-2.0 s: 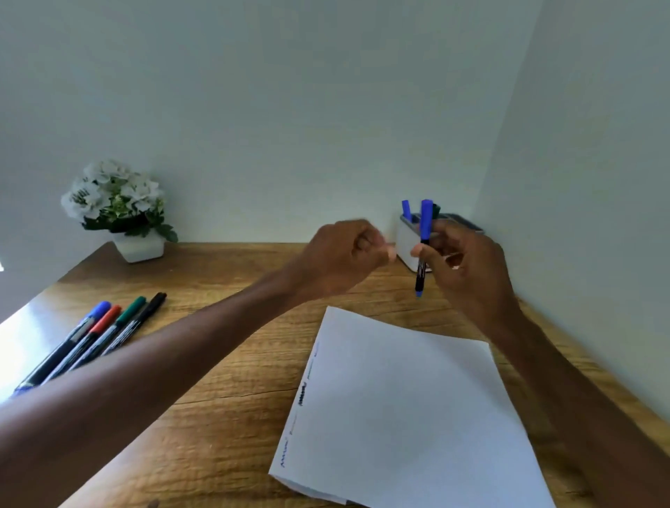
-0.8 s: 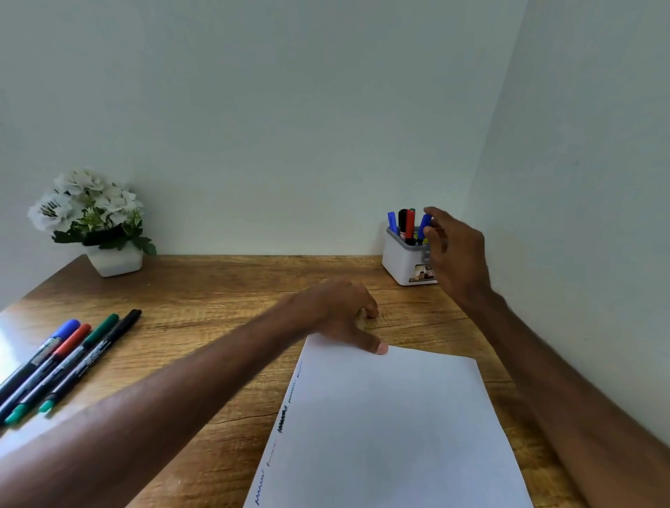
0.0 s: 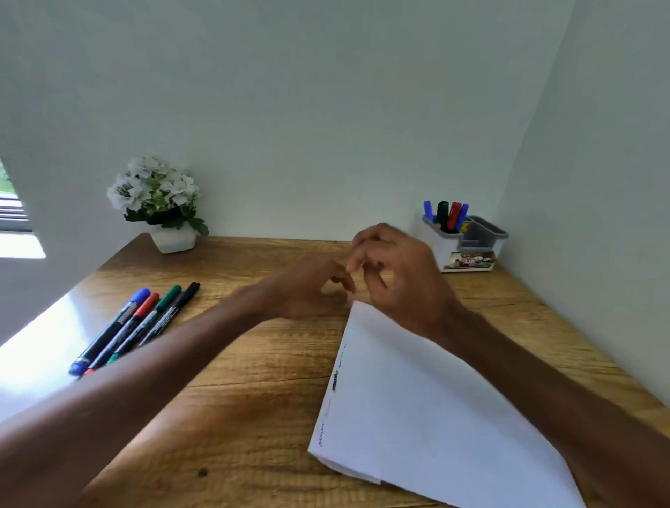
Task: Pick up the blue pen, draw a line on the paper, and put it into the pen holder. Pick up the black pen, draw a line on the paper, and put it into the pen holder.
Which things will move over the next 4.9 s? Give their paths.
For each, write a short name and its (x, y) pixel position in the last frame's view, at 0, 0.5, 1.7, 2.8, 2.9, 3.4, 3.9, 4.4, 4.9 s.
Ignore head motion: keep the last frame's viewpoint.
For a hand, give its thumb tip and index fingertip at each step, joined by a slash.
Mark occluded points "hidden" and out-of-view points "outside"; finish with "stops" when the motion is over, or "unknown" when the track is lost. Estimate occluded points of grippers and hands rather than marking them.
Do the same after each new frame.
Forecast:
black pen with teal end: (170, 314) (170, 314) (252, 320) (339, 292) (336, 292) (344, 288) (368, 232) (404, 275) (409, 310)
black pen cap: (188, 292) (188, 292) hidden (296, 291) (296, 292) (305, 292) (324, 302) (323, 305) (324, 299)
left hand: (347, 293)/(355, 292) (206, 229)/(210, 233) (239, 254)/(241, 255) (310, 294)/(313, 286) (312, 294)/(315, 288) (310, 291)/(307, 290) (352, 352)/(343, 314) (354, 363)/(335, 317) (354, 367)/(340, 306)
right hand: (370, 266)/(352, 269) (219, 333)/(179, 303) (270, 324)/(247, 313) (322, 295)/(316, 299) (315, 294)/(316, 303) (326, 283)/(323, 294) (354, 263)/(346, 257) (372, 267)/(357, 270) (366, 327)/(367, 329)

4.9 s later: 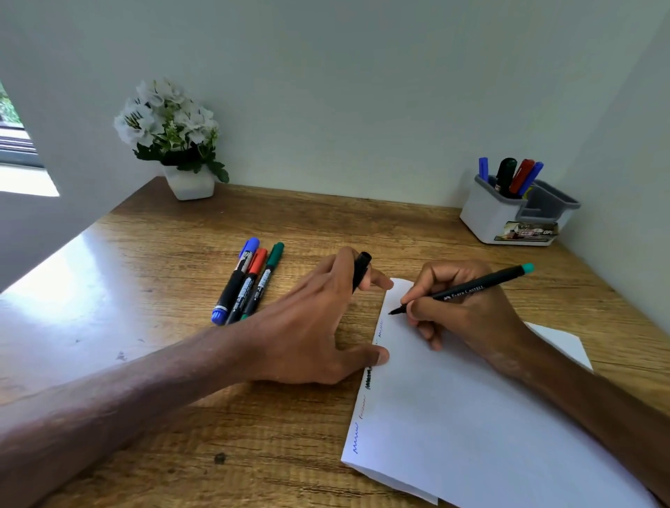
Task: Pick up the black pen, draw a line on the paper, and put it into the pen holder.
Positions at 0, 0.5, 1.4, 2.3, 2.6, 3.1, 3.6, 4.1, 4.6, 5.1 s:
black pen with teal end: (463, 289) (452, 287) (450, 287) (449, 281) (452, 278) (462, 261) (456, 265) (458, 258) (452, 267) (444, 280)
black pen cap: (360, 267) (361, 274) (361, 273) (362, 274) (361, 272) (347, 240) (354, 261) (359, 261) (359, 274) (365, 289)
left hand: (396, 353)/(383, 278) (396, 352)/(372, 292) (396, 352)/(371, 289) (395, 350)/(369, 292) (393, 352)/(370, 291) (352, 246)/(339, 272) (357, 268)/(366, 267) (357, 266)/(370, 255) (367, 278)/(378, 270) (395, 291)/(386, 307)
right hand: (407, 304)/(410, 307) (397, 304)/(400, 310) (395, 303)/(400, 309) (397, 293)/(401, 302) (400, 288)/(403, 297) (430, 254)/(405, 245) (421, 261)/(408, 256) (425, 259)/(418, 256) (416, 269)/(409, 262) (395, 293)/(392, 271)

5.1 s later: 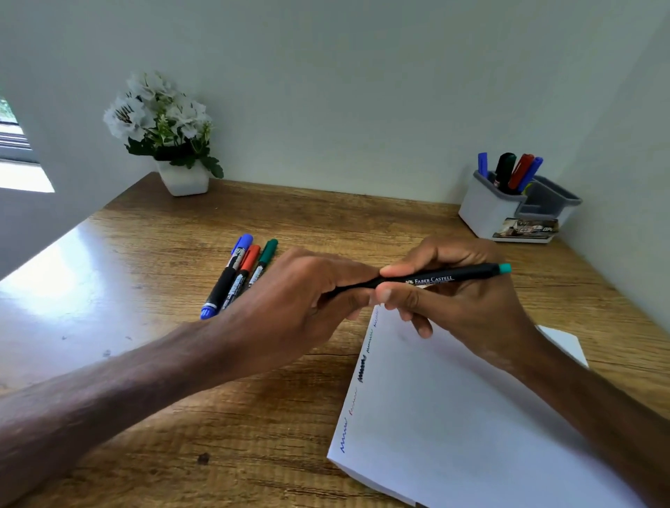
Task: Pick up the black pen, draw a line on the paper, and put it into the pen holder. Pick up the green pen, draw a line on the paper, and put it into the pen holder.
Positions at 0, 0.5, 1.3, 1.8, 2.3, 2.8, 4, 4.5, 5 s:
black pen with teal end: (434, 278) (433, 247) (630, 134) (594, 175) (578, 188) stops
black pen cap: (354, 287) (374, 241) (669, 104) (599, 171) (585, 183) stops
green pen with black barrel: (258, 272) (258, 272) (258, 272) (258, 272) (258, 272) (258, 272) (393, 259) (417, 235) (452, 252)
green pen cap: (267, 252) (267, 252) (267, 252) (267, 252) hidden hidden (352, 254) (343, 226) (364, 259)
left hand: (384, 289)/(376, 305) (388, 248)/(383, 253) (460, 267)/(445, 249) (462, 269)/(436, 261) (414, 247)/(406, 248) (267, 197)/(272, 202) (368, 255)/(371, 254) (356, 229)/(333, 250) (392, 330)/(377, 278)
right hand: (385, 291)/(383, 268) (442, 252)/(436, 235) (620, 138)/outside (575, 180)/(594, 153) (422, 211)/(416, 216) (269, 293)/(234, 274) (367, 260)/(366, 267) (420, 229)/(411, 215) (413, 234)/(406, 249)

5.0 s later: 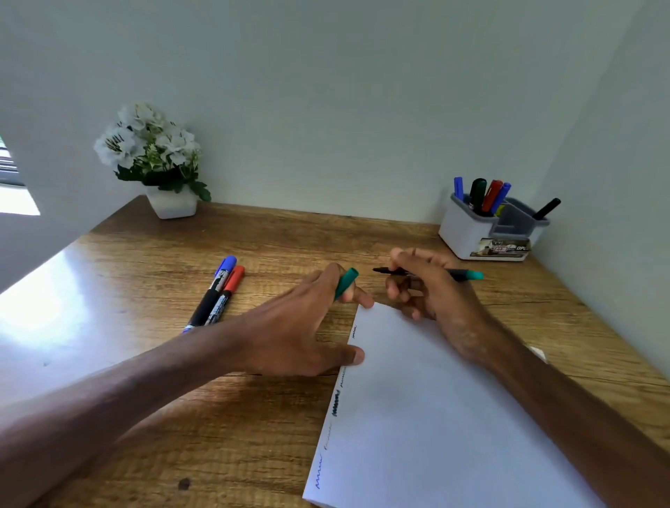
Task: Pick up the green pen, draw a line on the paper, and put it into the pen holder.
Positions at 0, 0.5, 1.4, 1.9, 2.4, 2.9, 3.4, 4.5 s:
green pen with black barrel: (429, 273) (414, 297) (413, 296) (412, 294) (413, 293) (413, 290) (429, 262) (420, 264)
green pen cap: (347, 281) (339, 277) (339, 279) (339, 279) (340, 279) (340, 281) (321, 241) (349, 269)
left hand: (371, 350)/(358, 300) (370, 352)/(345, 294) (370, 351)/(346, 293) (369, 350)/(345, 294) (372, 352)/(347, 298) (370, 354)/(345, 299) (325, 244)/(322, 279) (348, 272)/(357, 273)
right hand: (392, 256)/(386, 270) (369, 313)/(364, 307) (366, 314)/(367, 318) (368, 311)/(366, 316) (369, 306)/(370, 313) (371, 302)/(372, 310) (396, 260)/(381, 253) (382, 267)/(378, 266)

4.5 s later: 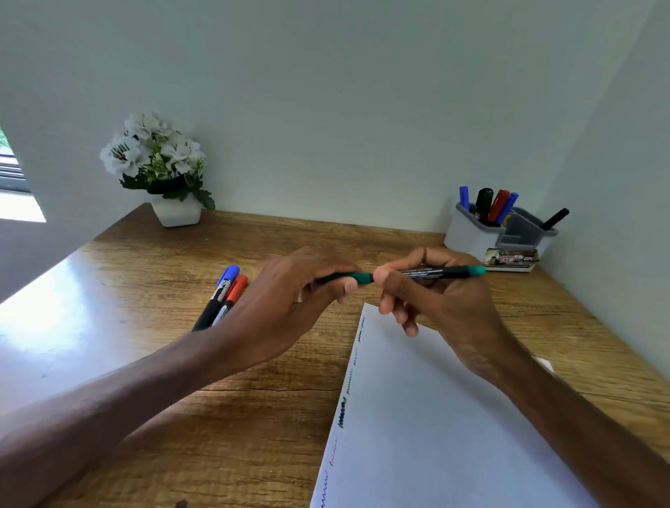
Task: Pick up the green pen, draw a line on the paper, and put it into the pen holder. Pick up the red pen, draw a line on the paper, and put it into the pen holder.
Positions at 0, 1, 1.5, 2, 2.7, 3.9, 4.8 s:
green pen with black barrel: (424, 274) (422, 267) (562, 227) (588, 178) hidden (535, 217) (535, 217)
green pen cap: (352, 279) (393, 231) (591, 199) (616, 154) hidden (539, 213) (539, 213)
red pen with black barrel: (225, 308) (225, 308) (225, 308) (225, 308) (225, 308) (212, 339) (354, 286)
red pen cap: (237, 289) (237, 289) (237, 289) (237, 289) (237, 289) hidden (314, 289)
left hand: (351, 282)/(360, 283) (412, 247)/(398, 243) (457, 297)/(451, 279) (463, 299)/(448, 286) (463, 299)/(454, 284) (245, 253)/(250, 257) (329, 294)/(336, 279)
right hand: (386, 277)/(381, 276) (402, 266)/(396, 250) (555, 218)/(607, 172) (599, 165)/(617, 139) (556, 189)/(558, 176) (234, 316)/(212, 313) (357, 291)/(339, 277)

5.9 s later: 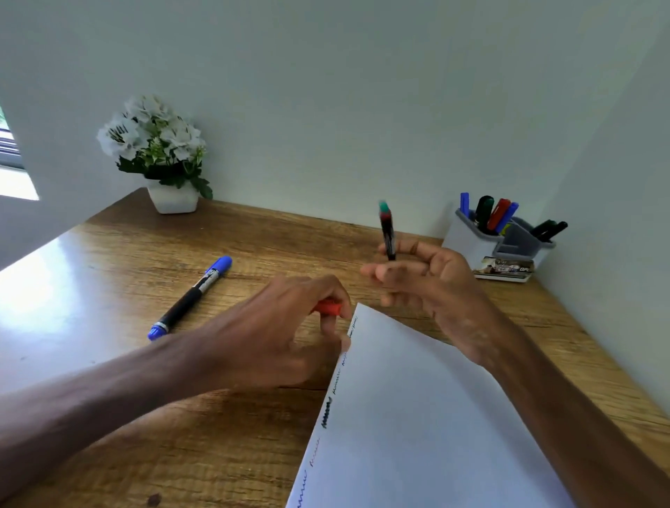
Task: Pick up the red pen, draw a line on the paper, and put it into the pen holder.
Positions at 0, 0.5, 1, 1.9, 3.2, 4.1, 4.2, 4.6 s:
red pen with black barrel: (388, 237) (402, 294) (413, 293) (410, 293) (419, 281) (406, 278) (398, 273) (382, 278)
red pen cap: (329, 308) (327, 331) (327, 329) (325, 329) (324, 326) (327, 288) (325, 283) (328, 289)
left hand: (348, 336)/(356, 314) (359, 355)/(369, 315) (360, 354)/(366, 315) (360, 354)/(366, 315) (355, 351)/(361, 317) (321, 287)/(350, 283) (324, 280)/(348, 263) (335, 278)/(348, 252)
right hand: (383, 270)/(378, 252) (362, 286)/(355, 288) (369, 307)/(371, 316) (368, 307)/(369, 316) (375, 292)/(373, 295) (373, 275)/(361, 275) (368, 272)/(365, 273) (344, 288)/(346, 287)

